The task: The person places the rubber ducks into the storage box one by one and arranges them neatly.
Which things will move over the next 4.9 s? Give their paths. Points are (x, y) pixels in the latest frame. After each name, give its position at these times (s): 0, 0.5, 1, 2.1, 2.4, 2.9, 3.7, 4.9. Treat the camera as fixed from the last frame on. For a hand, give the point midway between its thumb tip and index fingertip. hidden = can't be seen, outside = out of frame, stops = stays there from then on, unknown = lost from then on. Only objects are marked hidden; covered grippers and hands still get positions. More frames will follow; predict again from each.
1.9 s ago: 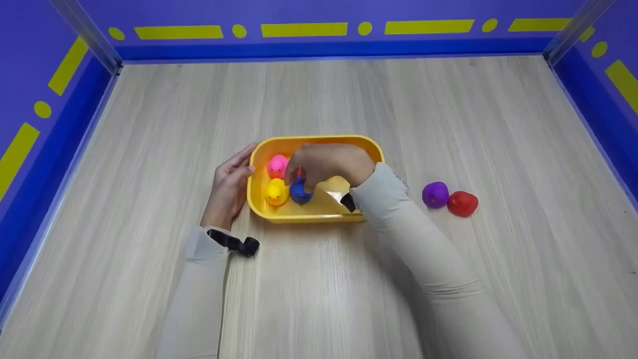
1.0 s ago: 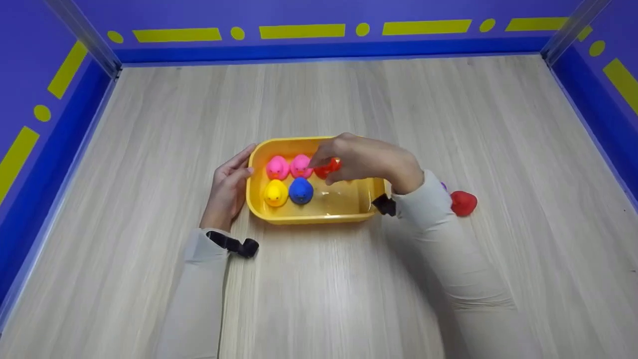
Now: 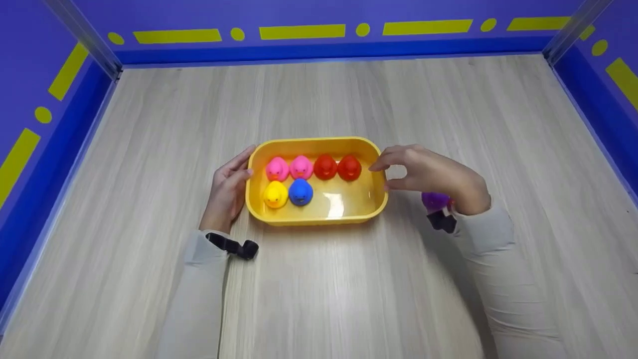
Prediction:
purple rubber duck: (435, 199) (435, 199) (435, 199) (434, 196) (434, 196) (431, 196) (427, 194) (409, 173)
right hand: (382, 186) (404, 190) (419, 194) (439, 200) (438, 202) (435, 203) (431, 199) (411, 184)

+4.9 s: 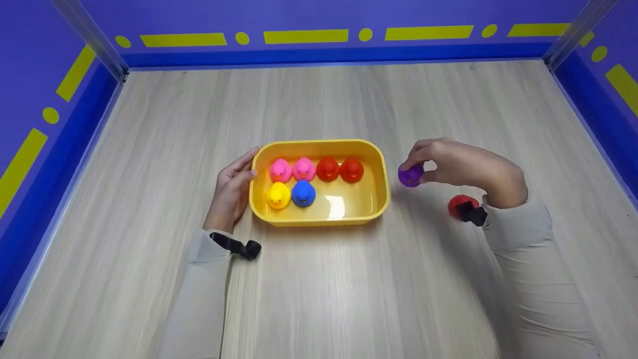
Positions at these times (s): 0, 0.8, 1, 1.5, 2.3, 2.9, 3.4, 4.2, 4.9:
purple rubber duck: (411, 175) (381, 167) (376, 167) (360, 170) (339, 180) (330, 190) stops
right hand: (413, 186) (384, 176) (381, 176) (364, 179) (344, 186) (335, 194) stops

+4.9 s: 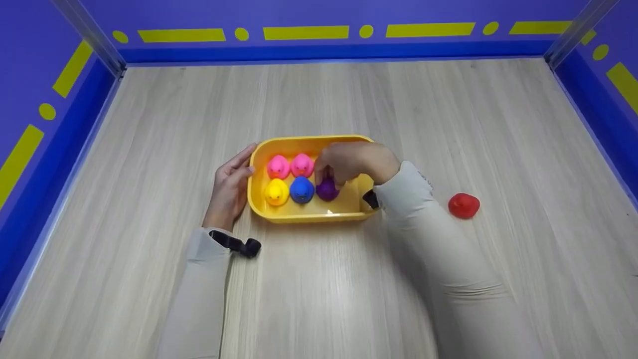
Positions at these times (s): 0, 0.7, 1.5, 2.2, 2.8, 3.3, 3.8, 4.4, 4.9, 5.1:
red rubber duck: (464, 205) (464, 205) (464, 205) (464, 205) (464, 205) (464, 205) (464, 205) (459, 206) (450, 204) (445, 203)
right hand: (333, 190) (335, 178) (372, 177) (409, 183) (437, 194) (453, 196) (464, 200) (461, 207) (452, 207) (448, 205)

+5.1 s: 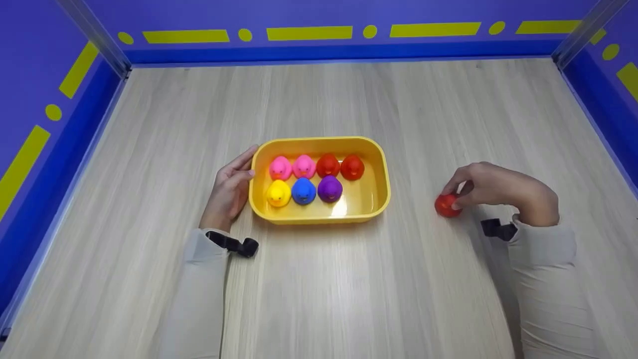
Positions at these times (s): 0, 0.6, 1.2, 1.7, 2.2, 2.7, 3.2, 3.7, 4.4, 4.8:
red rubber duck: (449, 205) (431, 198) (422, 183) (412, 172) (396, 168) (380, 168) (369, 174) (363, 179) (356, 187) (354, 189)
right hand: (452, 208) (437, 201) (427, 189) (415, 181) (399, 177) (385, 177) (373, 180) (367, 185) (359, 193) (356, 194)

